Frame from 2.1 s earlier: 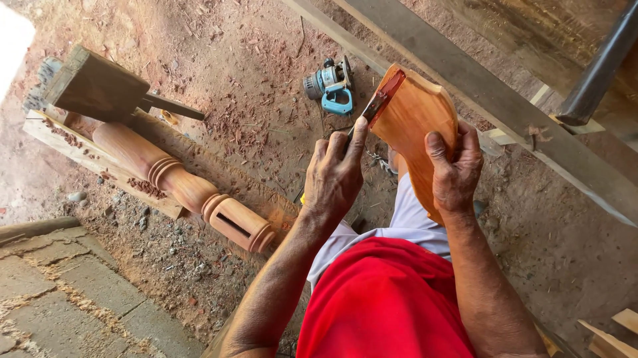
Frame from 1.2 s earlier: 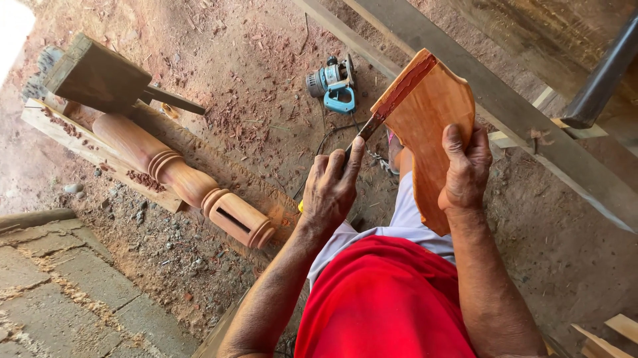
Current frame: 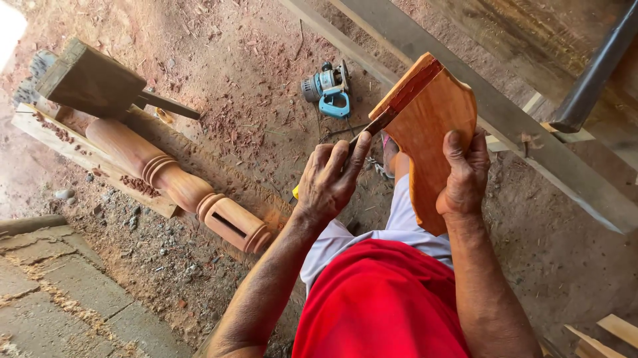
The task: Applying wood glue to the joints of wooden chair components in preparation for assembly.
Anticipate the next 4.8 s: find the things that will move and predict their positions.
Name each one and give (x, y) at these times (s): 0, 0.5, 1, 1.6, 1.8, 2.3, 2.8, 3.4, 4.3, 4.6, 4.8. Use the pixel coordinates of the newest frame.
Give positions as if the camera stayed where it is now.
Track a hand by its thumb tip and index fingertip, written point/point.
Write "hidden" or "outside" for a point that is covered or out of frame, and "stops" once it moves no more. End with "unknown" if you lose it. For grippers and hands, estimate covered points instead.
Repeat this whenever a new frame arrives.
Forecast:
curved wooden chair arm piece: (433, 126) (421, 142) (430, 136) (428, 142) (429, 143) (431, 143) (437, 160) (420, 160) (387, 150) (394, 155) (403, 140)
yellow-handled chisel: (352, 146) (346, 166) (305, 187) (342, 163) (346, 162) (355, 152) (340, 148) (370, 157) (334, 159) (345, 162) (314, 127)
left hand: (352, 167)/(365, 133) (345, 184)/(359, 152) (304, 201)/(316, 171) (340, 185)/(356, 154) (343, 185)/(360, 156) (351, 166)/(375, 136) (338, 168)/(339, 142) (374, 168)/(379, 138) (368, 161)/(348, 140) (375, 173)/(357, 149) (320, 124)/(314, 114)
right hand: (453, 135)/(455, 121) (443, 144)/(436, 138) (455, 143)/(442, 124) (453, 149)/(454, 129) (451, 153)/(452, 140) (436, 161)/(458, 148) (440, 185)/(424, 151) (443, 165)/(405, 150) (405, 183)/(416, 189) (422, 160)/(390, 155) (436, 134)/(427, 129)

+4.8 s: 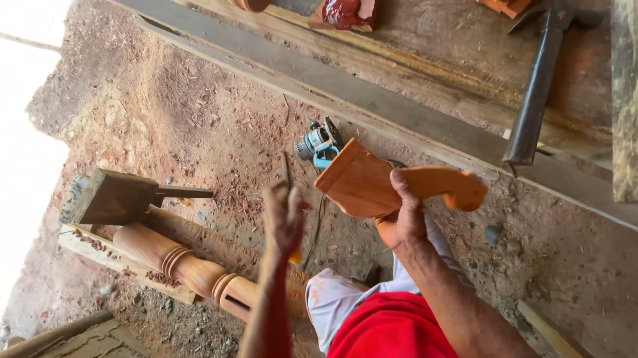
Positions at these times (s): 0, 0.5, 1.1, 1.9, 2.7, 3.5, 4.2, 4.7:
curved wooden chair arm piece: (374, 186) (380, 122) (376, 68) (373, 63) (379, 66) (402, 96) stops
yellow-handled chisel: (289, 194) (265, 24) outside outside outside (317, 122) (320, 123) (324, 139)
left hand: (293, 191)/(287, 182) (295, 19)/(293, 24) (325, 11)/(324, 12) (339, 17)/(340, 14) (315, 22)/(313, 22) (316, 134)/(320, 118) (319, 138)/(319, 117) (327, 154)/(326, 121)
right hand: (399, 175)/(395, 169) (382, 110)/(395, 99) (361, 78)/(367, 40) (357, 74)/(361, 64) (361, 77)/(365, 48) (412, 67)/(403, 65) (416, 68)/(415, 56) (415, 75)/(423, 57)

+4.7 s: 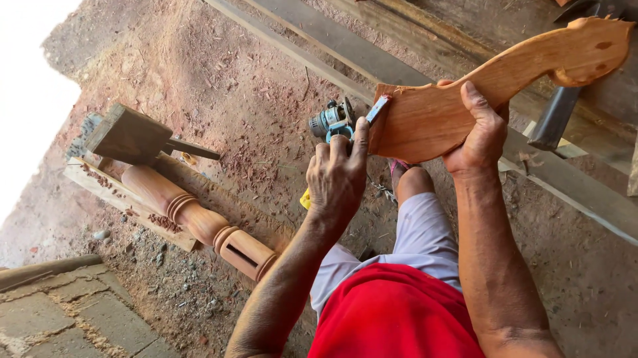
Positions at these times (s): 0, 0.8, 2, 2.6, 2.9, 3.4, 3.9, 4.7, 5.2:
yellow-handled chisel: (354, 137) (365, 148) (364, 135) (365, 154) (365, 161) (363, 175) (360, 182) (336, 184) (353, 174)
left hand: (353, 154)/(360, 119) (364, 177)/(367, 136) (363, 168)/(364, 124) (364, 184)/(365, 142) (365, 192)/(365, 151) (364, 201)/(362, 165) (360, 212)/(360, 173) (340, 200)/(332, 168) (356, 186)/(349, 160)
right hand: (470, 88)/(481, 69) (467, 89)/(474, 71) (467, 87)/(480, 66) (467, 88)/(475, 71) (470, 84)/(462, 77) (470, 85)/(464, 76) (467, 86)/(461, 74) (488, 78)/(463, 69) (486, 83)/(485, 61)

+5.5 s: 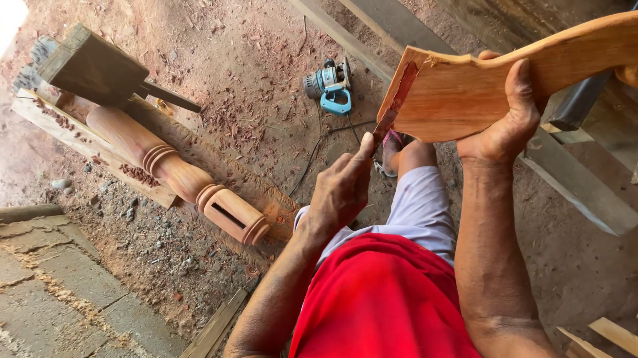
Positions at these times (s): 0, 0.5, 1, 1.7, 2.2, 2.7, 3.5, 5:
curved wooden chair arm piece: (480, 92) (503, 82) (484, 94) (493, 97) (500, 99) (494, 103) stops
yellow-handled chisel: (371, 147) (350, 166) (359, 110) (361, 150) (366, 166) (375, 122) (390, 129) (378, 127)
left hand: (368, 167)/(370, 134) (346, 185)/(357, 145) (358, 137)/(357, 100) (370, 161)/(343, 116) (369, 180)/(364, 134) (363, 157)/(376, 118) (374, 168)/(389, 128) (368, 167)/(380, 124)
right hand: (529, 68)/(532, 44) (568, 62)/(537, 53) (535, 68)/(545, 47) (544, 70)/(556, 53) (555, 74)/(550, 56) (543, 78)/(550, 60) (545, 75)/(549, 57) (546, 81)/(552, 61)

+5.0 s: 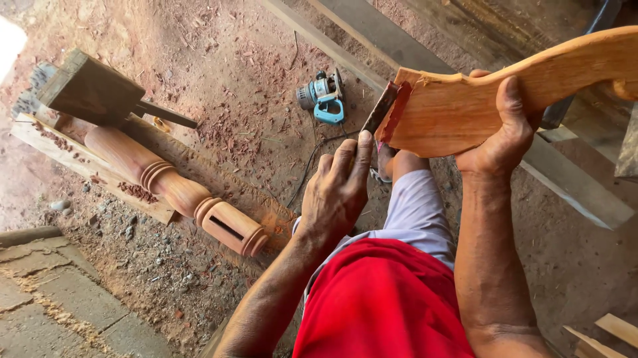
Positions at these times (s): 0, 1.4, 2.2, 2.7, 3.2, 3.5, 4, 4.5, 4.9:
curved wooden chair arm piece: (471, 107) (469, 107) (473, 102) (460, 94) (429, 102) (421, 106) (412, 113) (410, 117) (416, 125)
yellow-handled chisel: (363, 134) (366, 134) (365, 168) (352, 200) (306, 176) (317, 167) stops
left hand: (356, 173)/(364, 132) (360, 171)/(365, 132) (356, 200)/(364, 162) (339, 224)/(352, 194) (296, 193)/(319, 171) (313, 185)/(335, 168) stops
right hand: (517, 82)/(523, 62) (514, 81)/(513, 61) (514, 70)/(511, 55) (496, 57)/(477, 55) (440, 48)/(434, 31) (407, 77)/(404, 39) (391, 91)/(381, 45) (387, 100)/(376, 55) (394, 108)/(377, 59)

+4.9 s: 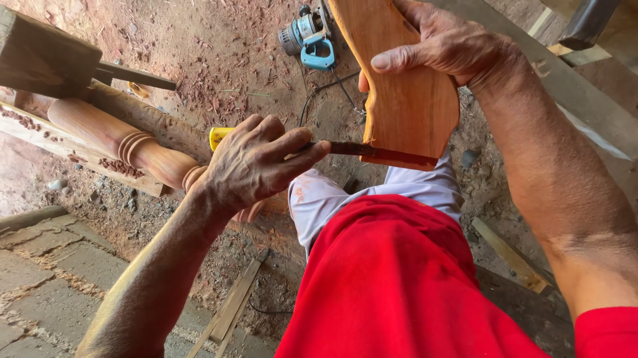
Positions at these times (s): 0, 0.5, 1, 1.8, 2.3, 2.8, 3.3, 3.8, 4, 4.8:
curved wooden chair arm piece: (407, 82) (426, 87) (419, 83) (414, 97) (411, 95) (411, 98) (415, 100) (423, 95) (423, 96) (404, 88)
yellow-handled chisel: (307, 147) (267, 131) (306, 154) (319, 157) (311, 158) (318, 163) (320, 159) (298, 160) stops
left hand: (302, 165)/(324, 144) (260, 142)/(284, 128) (296, 175)/(317, 152) (308, 168)/(332, 154) (315, 164)/(313, 144) (321, 161)/(324, 145) (321, 156)/(330, 145) (299, 160)/(299, 142) (302, 163)/(307, 137) (305, 170)/(311, 156)
right hand: (378, 66)/(352, 9) (402, 66)/(363, 11) (391, 58)/(373, 34) (385, 84)/(357, 54) (387, 74)/(373, 75) (388, 75)/(371, 76) (394, 78)/(376, 81) (408, 73)/(393, 66) (411, 70)/(392, 60) (383, 62)/(371, 25)

